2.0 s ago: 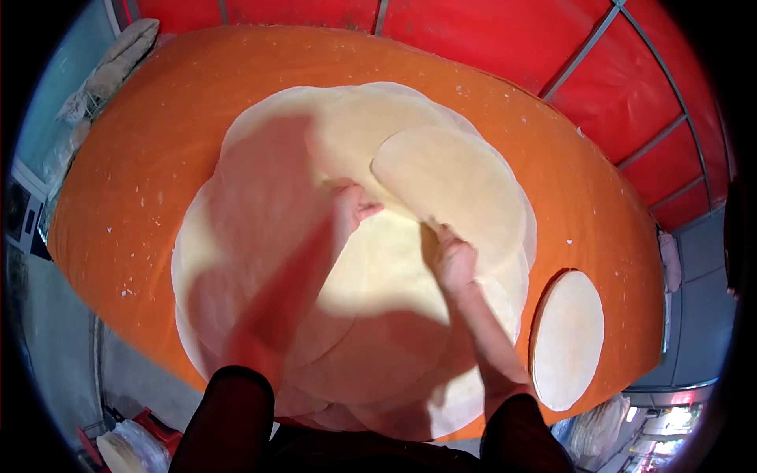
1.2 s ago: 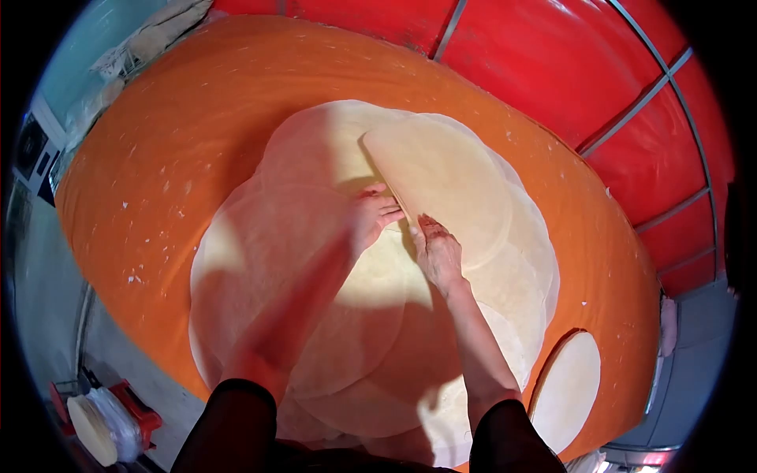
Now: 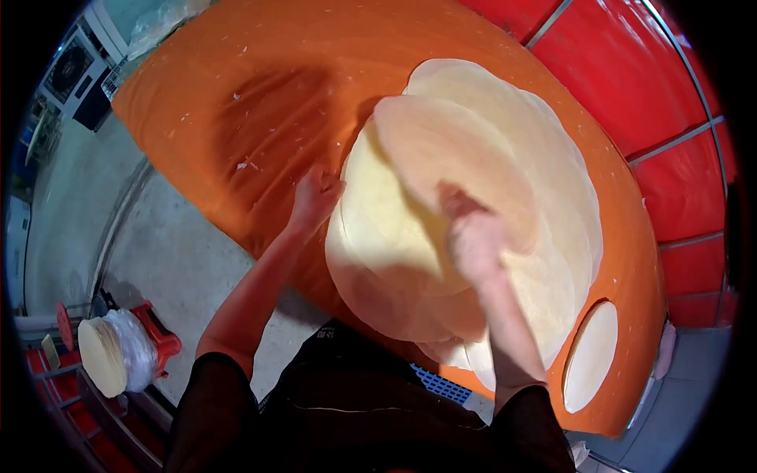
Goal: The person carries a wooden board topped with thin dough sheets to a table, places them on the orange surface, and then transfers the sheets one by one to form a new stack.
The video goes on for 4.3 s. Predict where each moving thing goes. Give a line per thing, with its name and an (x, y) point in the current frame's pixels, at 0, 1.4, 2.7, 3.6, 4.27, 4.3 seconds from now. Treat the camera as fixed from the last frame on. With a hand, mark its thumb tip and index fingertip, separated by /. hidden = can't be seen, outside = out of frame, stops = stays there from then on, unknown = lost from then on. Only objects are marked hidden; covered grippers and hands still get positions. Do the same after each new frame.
stack of round dough sheets: (457, 168) (512, 265) (496, 109) (444, 159) (599, 257) (588, 273)
left hand: (340, 183)/(335, 182) (453, 319)/(468, 287) (458, 142)/(467, 128) (370, 134)/(414, 144) (485, 291)/(479, 285) (486, 291)/(481, 285)
right hand: (458, 223)/(452, 198) (481, 321)/(493, 300) (470, 134)/(479, 117) (423, 226)/(424, 202) (614, 318)/(618, 295) (596, 327)/(599, 305)

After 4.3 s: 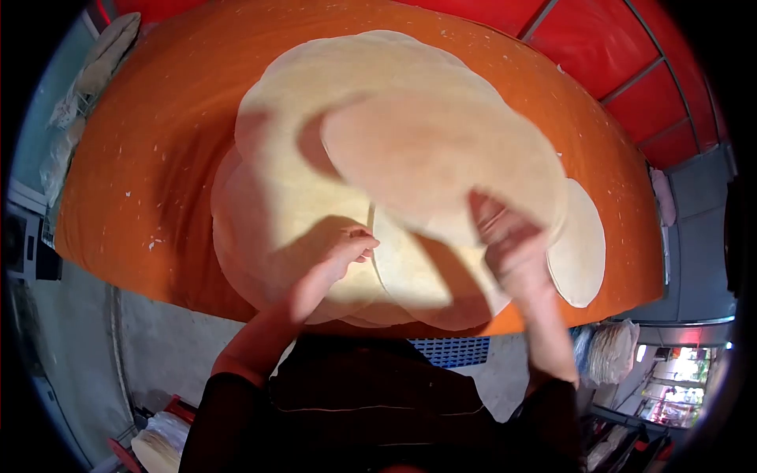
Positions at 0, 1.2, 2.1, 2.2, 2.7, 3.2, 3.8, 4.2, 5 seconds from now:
stack of round dough sheets: (442, 166) (455, 286) (479, 173) (482, 172) (515, 142) (450, 228) (440, 236) (430, 231) (432, 232)
left hand: (378, 240)/(373, 236) (457, 270)/(479, 251) (434, 215)/(439, 196) (442, 209)/(448, 189) (426, 186)/(446, 193) (385, 209)/(370, 216) (351, 230)/(355, 226) (343, 230)/(346, 224) (352, 227)/(349, 224)
right hand: (499, 219)/(482, 193) (519, 310)/(513, 301) (451, 222)/(462, 200) (460, 217)/(469, 196) (607, 151)/(600, 140) (521, 233)/(513, 228) (520, 263)/(513, 245) (507, 243)/(506, 232) (510, 240)/(507, 231)

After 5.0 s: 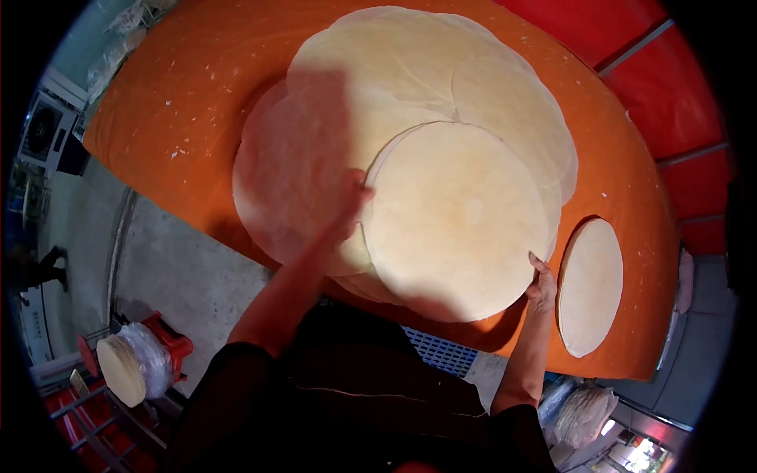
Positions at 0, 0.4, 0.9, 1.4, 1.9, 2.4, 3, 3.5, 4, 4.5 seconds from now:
stack of round dough sheets: (455, 221) (444, 227) (455, 230) (466, 240) (475, 250) (465, 240) (464, 235) (479, 251) (486, 260) (477, 250)
left hand: (375, 187)/(373, 183) (357, 192)/(357, 189) (385, 223)/(380, 205) (381, 193)/(389, 170) (401, 170)/(404, 168) (395, 191)/(394, 174) (398, 199)/(398, 196) (415, 172)/(421, 173) (439, 161)/(444, 159) (419, 186)/(422, 169)
right hand: (531, 258)/(531, 249) (529, 241)/(529, 238) (535, 246)/(532, 240) (537, 260)/(534, 250) (557, 282)/(535, 273) (514, 307)/(519, 295) (522, 296)/(529, 287) (532, 299)/(538, 287) (546, 312)/(531, 305) (510, 317)/(516, 313)

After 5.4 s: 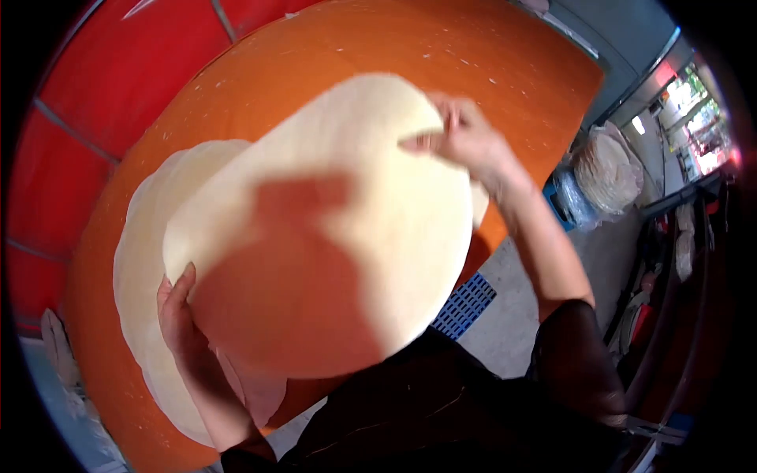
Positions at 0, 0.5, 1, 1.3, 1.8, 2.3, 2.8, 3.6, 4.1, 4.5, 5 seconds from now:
stack of round dough sheets: (325, 231) (408, 179) (399, 176) (395, 176) (366, 172) stops
stack of round dough sheets: hidden hidden hidden hidden hidden (175, 248) (128, 269) (173, 407) (143, 397) (63, 262) (127, 256)
left hand: (190, 267)/(193, 246) (359, 226)/(361, 222) (348, 225)/(320, 216) (351, 229)/(319, 221) (307, 254)/(283, 249) (202, 430)/(193, 431) (190, 441)/(194, 440) (191, 449)/(187, 434) (172, 439)/(172, 428) (137, 333)/(137, 325) (137, 293)/(133, 283)
right hand: (400, 144)/(396, 114) (458, 139)/(454, 131) (468, 126)/(467, 118) (464, 133)/(462, 120) (427, 112)/(413, 97) (209, 268)/(190, 265) (129, 273)/(135, 268) (209, 438)/(200, 432) (139, 384)/(138, 378) (75, 254)/(67, 256) (154, 279)/(142, 269)

